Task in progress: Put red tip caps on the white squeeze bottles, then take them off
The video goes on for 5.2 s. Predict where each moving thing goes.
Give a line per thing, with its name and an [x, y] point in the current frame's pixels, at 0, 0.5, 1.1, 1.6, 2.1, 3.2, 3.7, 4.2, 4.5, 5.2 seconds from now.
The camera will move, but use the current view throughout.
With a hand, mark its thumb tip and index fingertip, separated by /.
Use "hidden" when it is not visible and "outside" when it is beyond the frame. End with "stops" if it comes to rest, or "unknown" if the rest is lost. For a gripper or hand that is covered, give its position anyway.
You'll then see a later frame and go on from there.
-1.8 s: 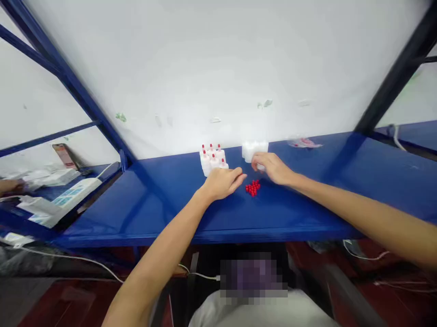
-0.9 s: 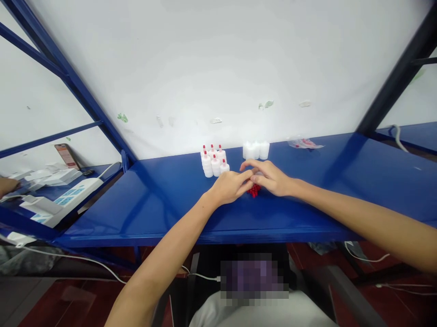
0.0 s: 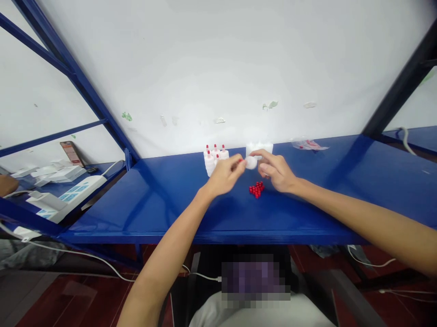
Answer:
white squeeze bottle: [251, 163] [223, 165] stops
white squeeze bottle: hidden hidden [279, 164] [266, 173] hidden hidden hidden hidden hidden hidden
red tip cap: [242, 161] hidden hidden [218, 155] [218, 155] hidden hidden hidden hidden hidden
left hand: [246, 162]/[239, 172] [230, 153]/[220, 164] [230, 153]/[223, 167] [257, 173]/[253, 171] [259, 182]/[258, 179] [217, 145]/[211, 159] [220, 146]/[214, 159] [219, 146]/[215, 156] [220, 147]/[217, 158] [226, 150]/[224, 155]
right hand: [258, 165]/[249, 160] [256, 162]/[260, 162] [274, 157]/[267, 161] [258, 169]/[256, 166] [259, 180]/[252, 174] [259, 162]/[259, 164] [260, 162]/[263, 168] [259, 165]/[260, 164] [257, 167]/[257, 165] [256, 169]/[255, 169]

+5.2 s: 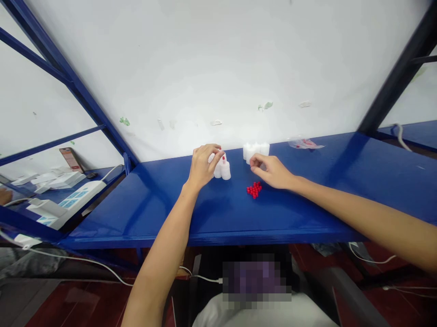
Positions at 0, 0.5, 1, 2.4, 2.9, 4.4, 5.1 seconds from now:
white squeeze bottle: hidden hidden hidden [248, 158] [218, 164] hidden hidden
white squeeze bottle: hidden hidden hidden hidden [264, 151] [259, 161] [261, 163]
red tip cap: hidden hidden hidden [239, 157] [219, 149] hidden hidden
left hand: [222, 152]/[221, 156] [221, 153]/[222, 156] [219, 154]/[218, 158] [243, 160]/[241, 159] [221, 153]/[222, 151] [252, 193]/[248, 190] [252, 190]/[243, 191]
right hand: [252, 169]/[252, 169] [253, 170]/[252, 170] [253, 170]/[252, 170] [257, 161]/[254, 148] [267, 146]/[267, 137] [258, 164]/[250, 162] [260, 163]/[253, 161]

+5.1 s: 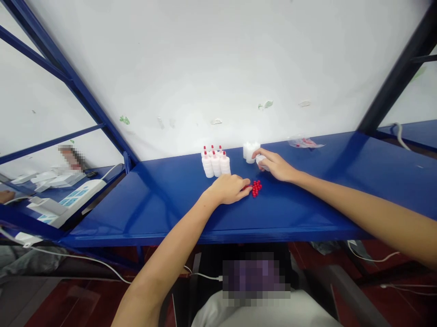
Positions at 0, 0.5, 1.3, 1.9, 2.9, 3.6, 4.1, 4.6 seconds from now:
white squeeze bottle: [261, 162] [259, 166] [256, 176] hidden hidden [208, 183] stops
red tip cap: hidden [248, 181] hidden hidden hidden [206, 178] stops
left hand: [252, 189]/[243, 190] [250, 182]/[241, 186] [250, 176]/[245, 181] [253, 182]/[247, 189] [215, 179]/[205, 193] [224, 200]/[214, 209] [227, 202]/[219, 205] [227, 196]/[220, 199]
right hand: [260, 162]/[253, 160] [258, 167]/[251, 165] [249, 172]/[255, 183] [248, 179]/[255, 186] [220, 176]/[233, 189] [215, 201]/[233, 204] [221, 203]/[231, 207] [223, 195]/[229, 200]

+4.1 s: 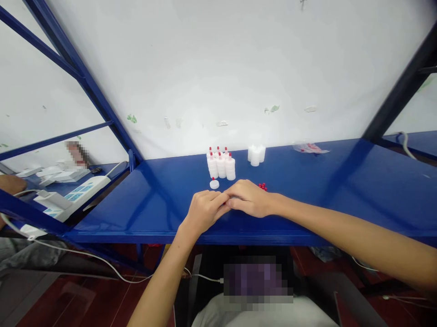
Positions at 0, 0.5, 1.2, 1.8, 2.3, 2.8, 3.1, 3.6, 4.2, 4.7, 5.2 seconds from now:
left hand: [233, 203]/[225, 206] [234, 197]/[226, 200] [212, 163]/[198, 173] [219, 171]/[203, 181] [251, 189]/[240, 187] [248, 189]/[236, 190] [249, 189]/[238, 188] [225, 172]/[218, 179] [206, 162]/[203, 174] [212, 165]/[205, 177] [219, 166]/[211, 176]
right hand: [227, 203]/[238, 208] [230, 195]/[235, 201] [243, 163]/[246, 172] [241, 171]/[249, 179] [240, 187]/[246, 194] [240, 187]/[235, 184] [242, 187]/[234, 182] [239, 175]/[235, 171] [246, 175]/[247, 176] [243, 176]/[244, 179] [246, 171]/[241, 172]

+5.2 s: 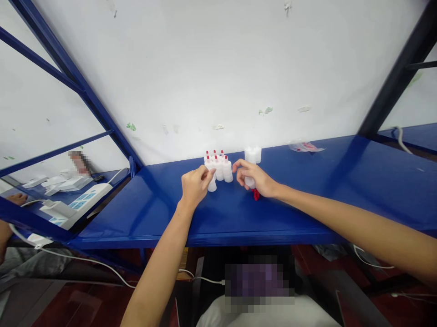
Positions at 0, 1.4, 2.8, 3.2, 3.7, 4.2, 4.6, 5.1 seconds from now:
left hand: [215, 169]/[208, 179] [239, 186]/[233, 187] [220, 174]/[220, 174] [204, 167]/[202, 169] [213, 172]/[209, 172] [214, 172]/[210, 172] [206, 169]/[206, 167] [224, 184]/[227, 187]
right hand: [241, 173]/[236, 174] [238, 185]/[233, 176] [240, 173]/[238, 164] [263, 155]/[261, 154] [266, 137]/[264, 128] [255, 142]/[254, 134] stops

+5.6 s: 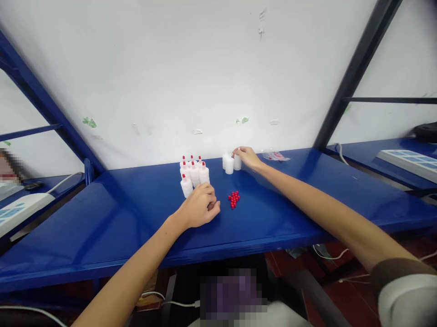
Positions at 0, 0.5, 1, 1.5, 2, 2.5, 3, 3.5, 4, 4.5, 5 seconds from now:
white squeeze bottle: [238, 161] [242, 171] [239, 177] [238, 175] [233, 178] [236, 182] [238, 179] [238, 178] [237, 178] [235, 180] hidden
left hand: [218, 202]/[209, 213] [228, 201]/[229, 196] [233, 200]/[227, 200] [233, 194]/[228, 198] [227, 181]/[227, 182] [229, 188]/[231, 184] [192, 165]/[190, 173] [182, 168]/[168, 178] [185, 167]/[168, 179] [229, 182]/[226, 181] [228, 186]/[231, 183]
right hand: [235, 153]/[235, 155] [236, 163]/[237, 168] [231, 171]/[231, 174] [228, 172]/[231, 178] [227, 181]/[227, 185] [226, 182]/[228, 188] [232, 171]/[233, 184] [232, 169]/[227, 176] [231, 170]/[228, 178] [229, 172]/[226, 181] [226, 182]/[235, 187]

